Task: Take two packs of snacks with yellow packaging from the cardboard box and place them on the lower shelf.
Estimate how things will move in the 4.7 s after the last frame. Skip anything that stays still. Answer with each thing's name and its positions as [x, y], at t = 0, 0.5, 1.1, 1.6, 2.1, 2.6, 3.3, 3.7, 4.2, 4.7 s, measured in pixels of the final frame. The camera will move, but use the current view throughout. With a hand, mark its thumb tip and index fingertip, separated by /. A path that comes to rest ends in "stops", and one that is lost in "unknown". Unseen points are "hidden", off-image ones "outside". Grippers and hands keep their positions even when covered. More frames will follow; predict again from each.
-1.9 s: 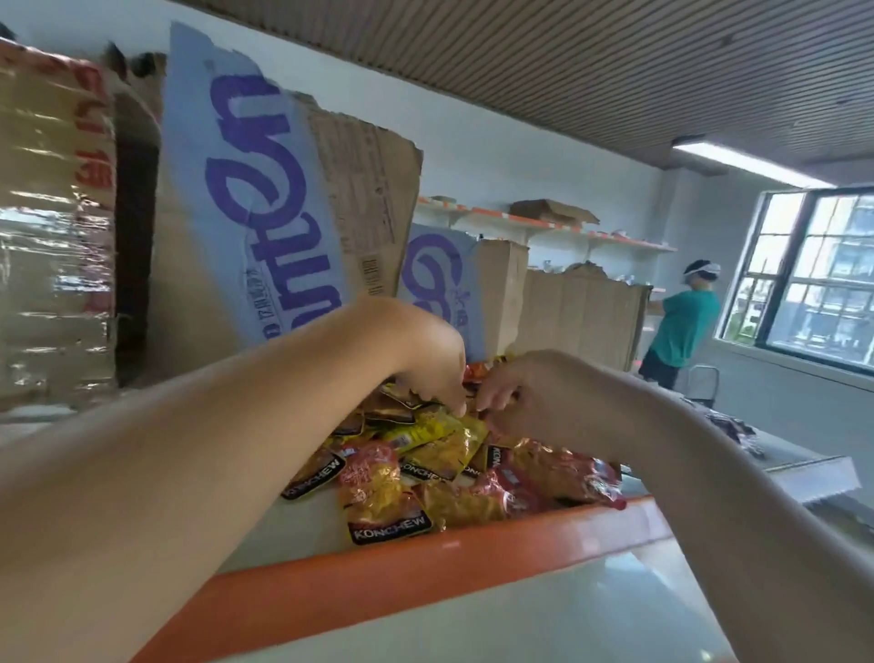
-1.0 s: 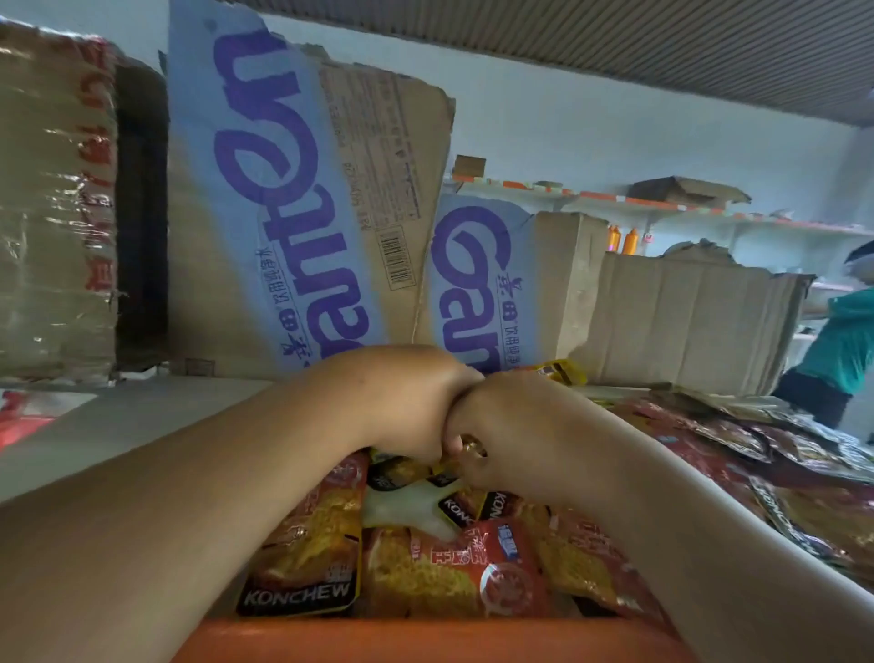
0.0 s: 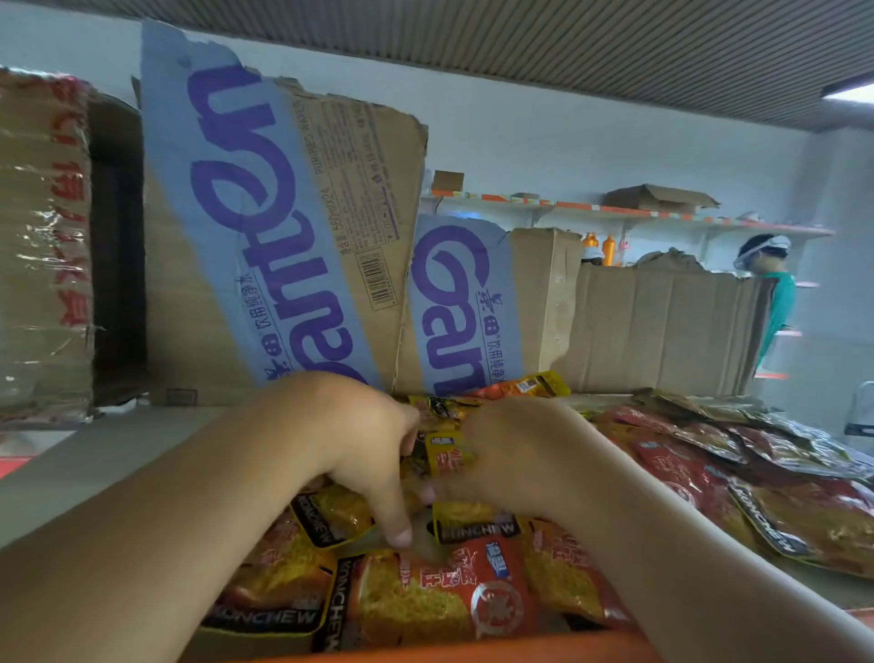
yellow snack pack: [348, 506] [403, 400] [440, 324] [133, 349] hidden hidden outside outside outside outside
yellow snack pack: [460, 485] [482, 382] [512, 326] [554, 388] hidden hidden outside outside outside outside
left hand: [407, 549]/[402, 454] [396, 432]/[396, 376] [438, 360]/[433, 307] [201, 428]/[140, 290] unknown
right hand: [416, 488]/[486, 465] [482, 411]/[486, 379] [502, 362]/[508, 332] [465, 382]/[480, 332] unknown

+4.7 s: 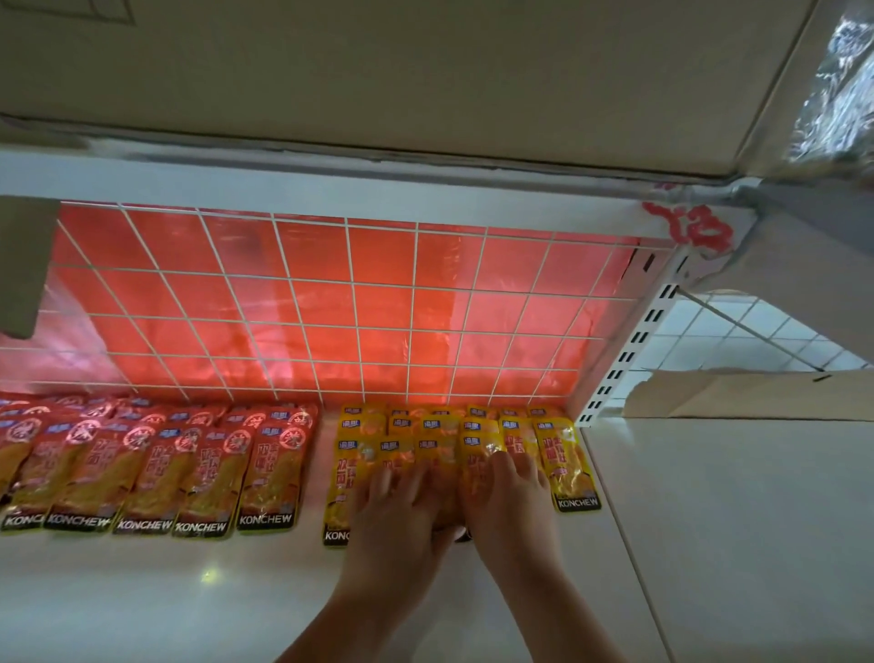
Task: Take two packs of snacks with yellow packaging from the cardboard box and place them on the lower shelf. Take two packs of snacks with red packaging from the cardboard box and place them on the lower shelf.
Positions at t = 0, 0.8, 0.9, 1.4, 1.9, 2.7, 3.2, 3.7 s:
yellow snack pack: [437, 468] [438, 472] [438, 471] [428, 508] [428, 508] hidden hidden hidden
yellow snack pack: [477, 470] [479, 475] [479, 473] [480, 505] [480, 505] hidden hidden hidden
left hand: [461, 531]/[447, 478] [454, 518]/[445, 483] [455, 516]/[447, 482] [450, 411]/[449, 371] [568, 157]/[628, 101] unknown
right hand: [462, 477]/[485, 471] [466, 491]/[487, 472] [465, 490]/[487, 473] [474, 414]/[483, 388] [756, 113]/[763, 72] unknown

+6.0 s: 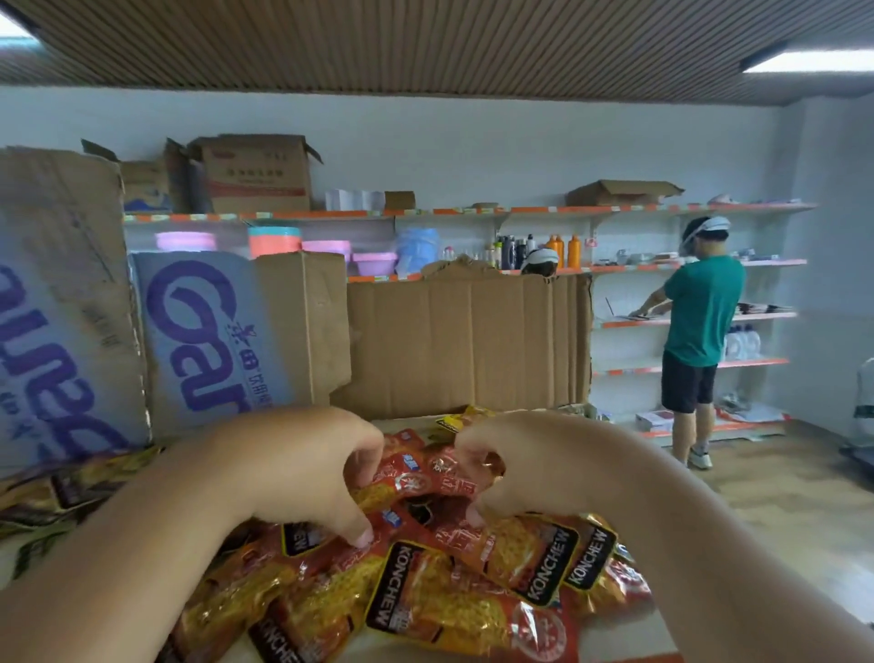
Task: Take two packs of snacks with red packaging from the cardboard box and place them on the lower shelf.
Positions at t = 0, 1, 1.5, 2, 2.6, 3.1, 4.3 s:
red snack pack: [389, 481] [311, 367] outside hidden hidden hidden outside
red snack pack: [462, 472] [456, 333] outside hidden hidden outside outside
left hand: [368, 554]/[361, 505] [314, 422]/[306, 351] outside unknown
right hand: [461, 522]/[482, 486] [441, 383]/[487, 368] outside unknown

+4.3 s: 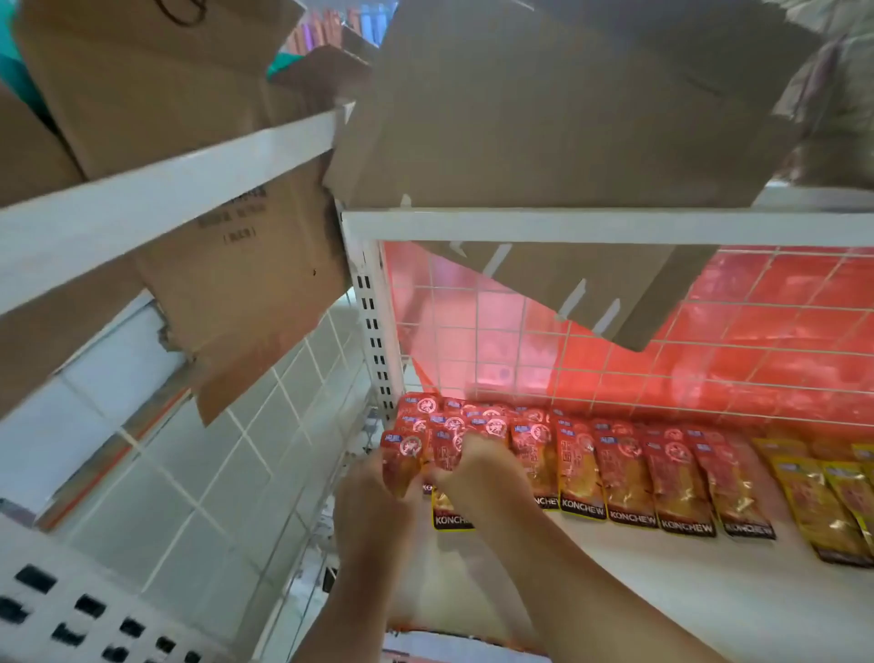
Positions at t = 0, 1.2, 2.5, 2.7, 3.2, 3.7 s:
left hand: [425, 466]/[402, 458] [410, 457]/[387, 445] [554, 355]/[542, 306] outside unknown
right hand: [422, 468]/[456, 459] [434, 465]/[448, 452] [607, 357]/[618, 354] outside unknown

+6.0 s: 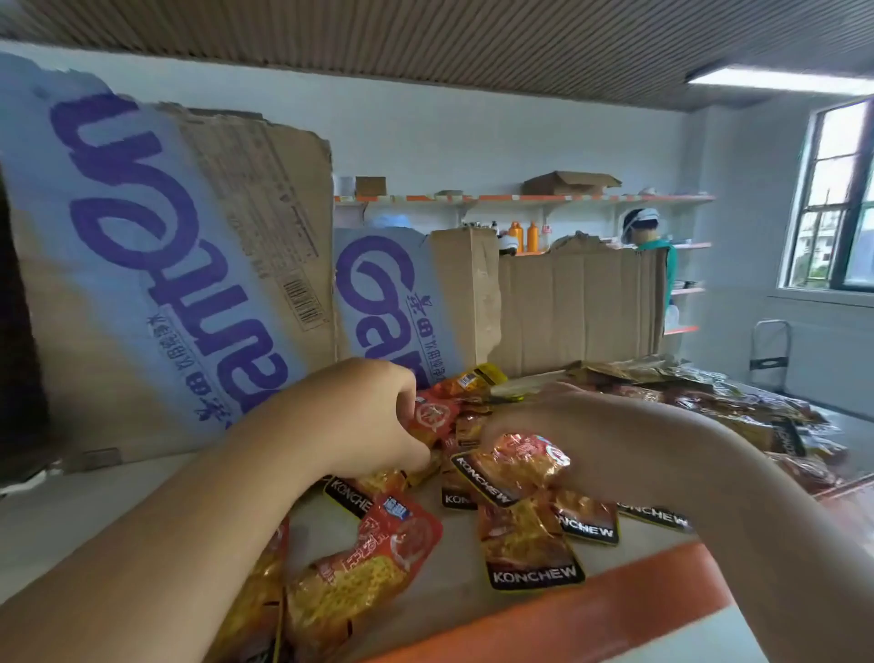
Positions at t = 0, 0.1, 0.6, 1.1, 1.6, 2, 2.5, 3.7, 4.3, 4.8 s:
red snack pack: [427, 422] [435, 429] [451, 447] [459, 428] [468, 370] [504, 267] hidden hidden hidden outside
red snack pack: [511, 466] [501, 473] [563, 475] [550, 445] [575, 363] [632, 291] outside hidden outside outside
left hand: [431, 453]/[413, 419] [436, 458]/[420, 425] [453, 472]/[439, 433] [456, 458]/[456, 414] [475, 399]/[468, 346] [478, 331]/[457, 261] outside unknown
right hand: [513, 473]/[479, 454] [515, 463]/[477, 448] [524, 458]/[514, 462] [549, 470]/[559, 445] [568, 411]/[584, 398] [571, 354]/[599, 318] [202, 413]/[240, 325] unknown

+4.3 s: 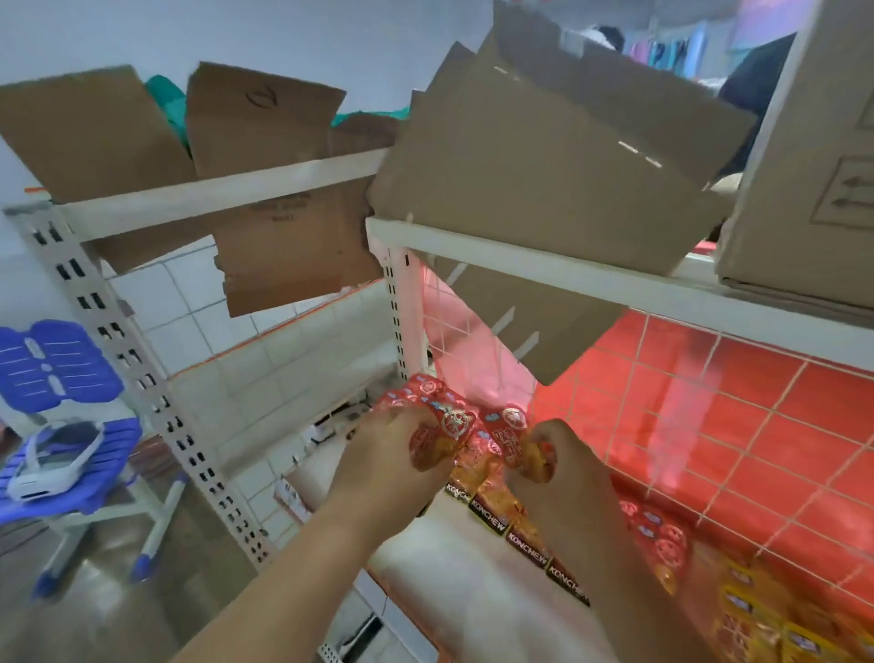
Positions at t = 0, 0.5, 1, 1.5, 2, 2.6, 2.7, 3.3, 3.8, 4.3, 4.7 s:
red snack pack: [440, 432] [433, 426] [428, 434] [417, 434] [417, 433] [367, 414] [367, 414] hidden hidden hidden hidden
red snack pack: [520, 443] [467, 451] [457, 454] [451, 461] [453, 464] [418, 444] [418, 444] hidden hidden hidden hidden
left hand: [457, 457]/[440, 429] [449, 451]/[440, 419] [444, 459]/[442, 434] [421, 471]/[432, 457] [422, 472]/[439, 455] [448, 410]/[463, 385] [455, 388]/[473, 359] [820, 383]/outside unknown
right hand: [503, 472]/[523, 450] [457, 472]/[483, 457] [446, 459]/[479, 457] [453, 461]/[479, 461] [456, 473]/[482, 447] [464, 415]/[482, 394] [470, 399]/[489, 373] outside unknown

